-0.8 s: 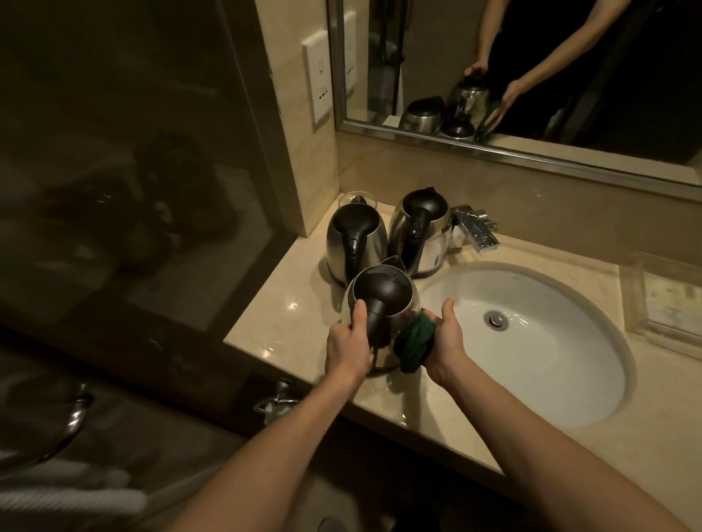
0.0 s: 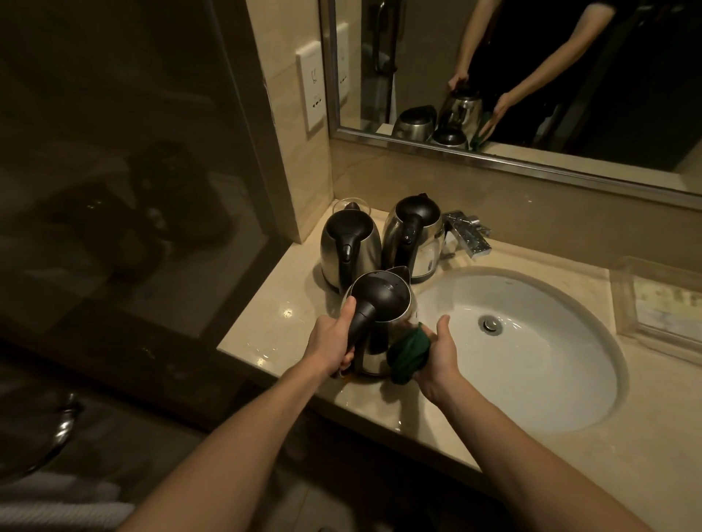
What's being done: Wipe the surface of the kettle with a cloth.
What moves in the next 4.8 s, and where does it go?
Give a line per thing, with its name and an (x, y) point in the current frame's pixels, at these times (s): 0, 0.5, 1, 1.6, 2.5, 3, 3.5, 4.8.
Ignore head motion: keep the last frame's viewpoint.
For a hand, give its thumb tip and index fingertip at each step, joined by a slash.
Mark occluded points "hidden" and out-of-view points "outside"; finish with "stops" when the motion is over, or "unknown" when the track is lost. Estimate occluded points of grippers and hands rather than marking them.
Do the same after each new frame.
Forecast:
green cloth: (408, 354) (418, 326) (415, 346) (414, 346) (379, 270) (382, 291) (412, 338) (414, 327)
left hand: (351, 297)/(357, 340) (352, 298)/(356, 338) (352, 298)/(358, 337) (353, 297)/(357, 337) (344, 289)/(352, 327) (346, 290)/(352, 331) (347, 296)/(357, 335) (333, 281)/(331, 322)
right hand: (444, 313)/(404, 322) (444, 288)/(406, 295) (450, 305)/(406, 317) (447, 303)/(406, 313) (351, 264)/(349, 262) (387, 276)/(383, 266) (446, 303)/(407, 308) (439, 284)/(402, 300)

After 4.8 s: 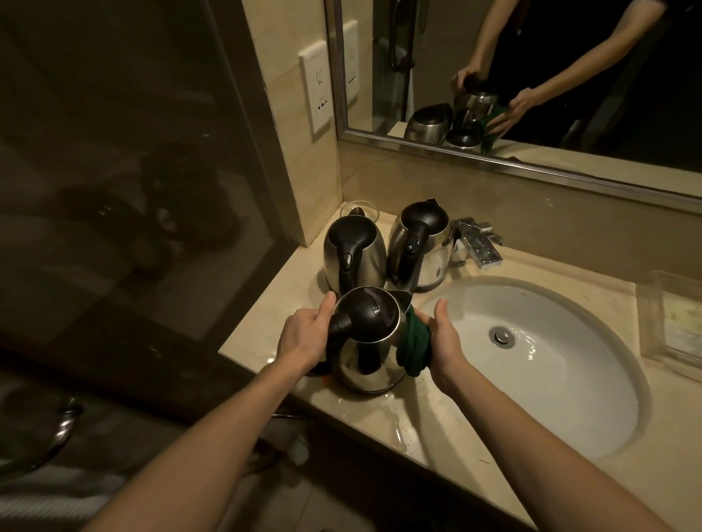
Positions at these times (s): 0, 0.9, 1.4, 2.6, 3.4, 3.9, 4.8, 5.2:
green cloth: (414, 342) (421, 348) (412, 320) (402, 320) (416, 349) (398, 363) (374, 328) (393, 332)
left hand: (329, 292)/(325, 335) (339, 291)/(317, 324) (337, 288)/(317, 317) (334, 277)/(313, 307) (322, 279)/(315, 315) (315, 286)/(317, 324) (330, 302)/(330, 332) (328, 302)/(330, 337)
right hand: (441, 299)/(403, 313) (442, 300)/(399, 322) (432, 278)/(390, 304) (408, 275)/(376, 308) (441, 298)/(400, 313) (432, 326)/(396, 333) (381, 293)/(374, 294) (413, 293)/(387, 302)

